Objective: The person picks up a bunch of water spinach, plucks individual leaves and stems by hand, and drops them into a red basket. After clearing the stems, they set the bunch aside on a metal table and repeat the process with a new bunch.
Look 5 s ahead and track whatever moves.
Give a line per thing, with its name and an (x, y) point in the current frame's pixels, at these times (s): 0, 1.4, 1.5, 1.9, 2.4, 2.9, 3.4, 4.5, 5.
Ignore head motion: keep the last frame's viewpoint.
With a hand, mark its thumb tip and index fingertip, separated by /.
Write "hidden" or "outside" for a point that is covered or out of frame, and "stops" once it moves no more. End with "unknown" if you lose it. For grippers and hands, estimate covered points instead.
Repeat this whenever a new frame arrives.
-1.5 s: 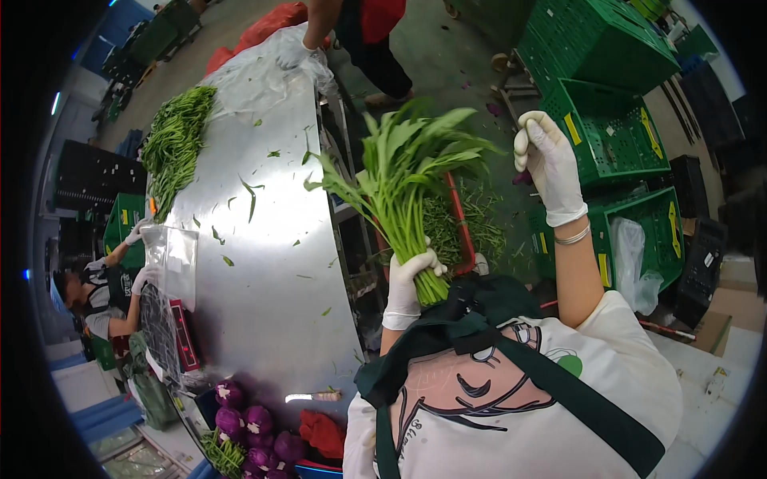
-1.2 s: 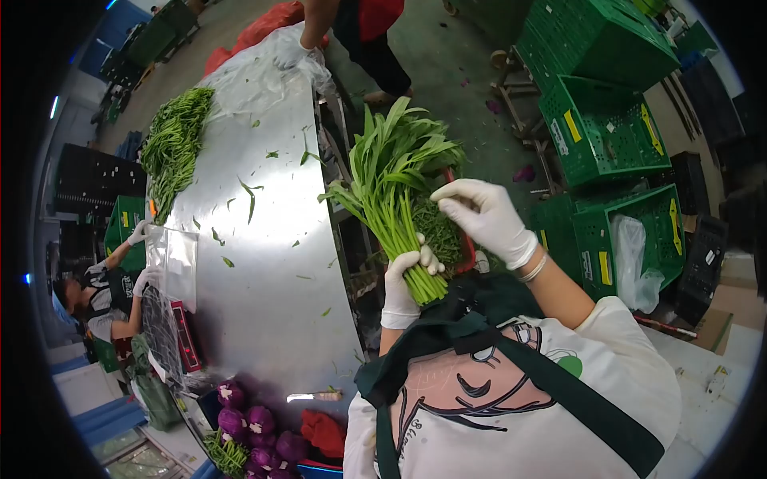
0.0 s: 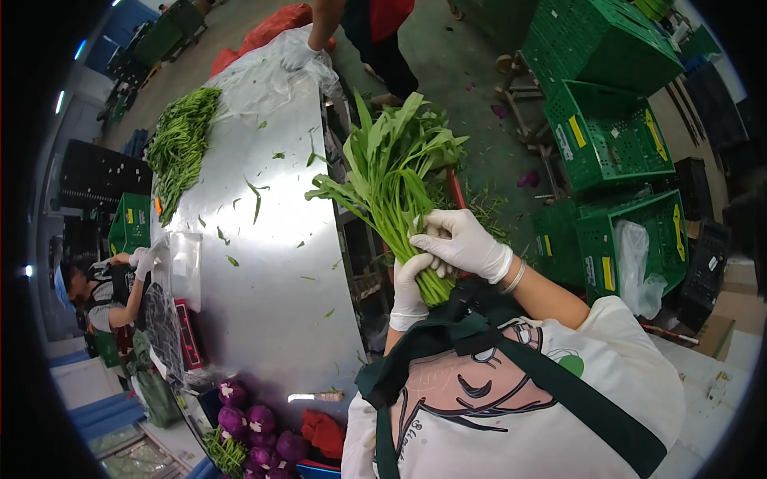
bunch of water spinach: (393, 192) (291, 221) (306, 218) (272, 254) (235, 300) (237, 332) (244, 344) (226, 456) (227, 454)
left hand: (425, 256)/(427, 235) (346, 277)/(351, 264) (338, 296)/(345, 281) (323, 335)/(329, 316) (290, 362)/(284, 353) (284, 317)/(278, 311) (267, 326)/(267, 321) (226, 456)/(244, 467) (260, 354)/(249, 351)
right hand: (416, 240)/(416, 236) (421, 269)/(415, 258) (421, 270)/(414, 260) (406, 280)/(399, 271) (359, 307)/(353, 299) (290, 333)/(252, 318) (277, 342)/(244, 326) (302, 331)/(287, 324) (255, 288)/(255, 294)

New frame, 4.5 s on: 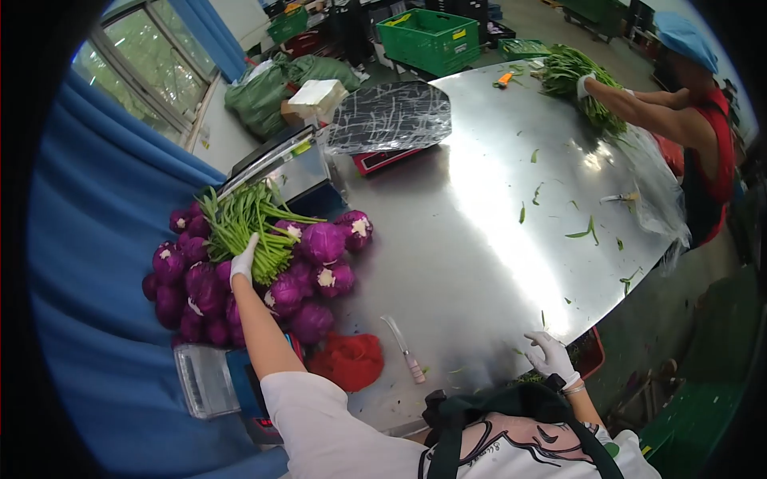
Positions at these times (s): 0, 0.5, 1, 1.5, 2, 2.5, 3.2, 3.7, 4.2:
small curved knife with pale handle: (405, 351) (405, 351) (405, 353) (410, 348) (533, 375) (571, 431) (612, 420) (565, 383) (405, 412)
red cloth: (349, 360) (349, 360) (349, 360) (349, 360) (349, 360) (349, 360) (602, 358) (441, 348) (441, 348)
left hand: (256, 235)/(244, 254) (475, 303)/(469, 283) (435, 382)/(416, 367) (418, 376)/(405, 367) (519, 396)/(514, 384) (530, 449)/(529, 439) (590, 366)/(597, 354) (394, 354)/(366, 348) (461, 398)/(451, 383)
right hand: (528, 354)/(528, 335) (598, 327)/(581, 318) (568, 390)/(562, 386) (572, 403)/(570, 395) (568, 453)/(568, 446) (554, 430)/(546, 431) (595, 424)/(587, 423) (541, 396)/(538, 394) (446, 403)/(442, 388)

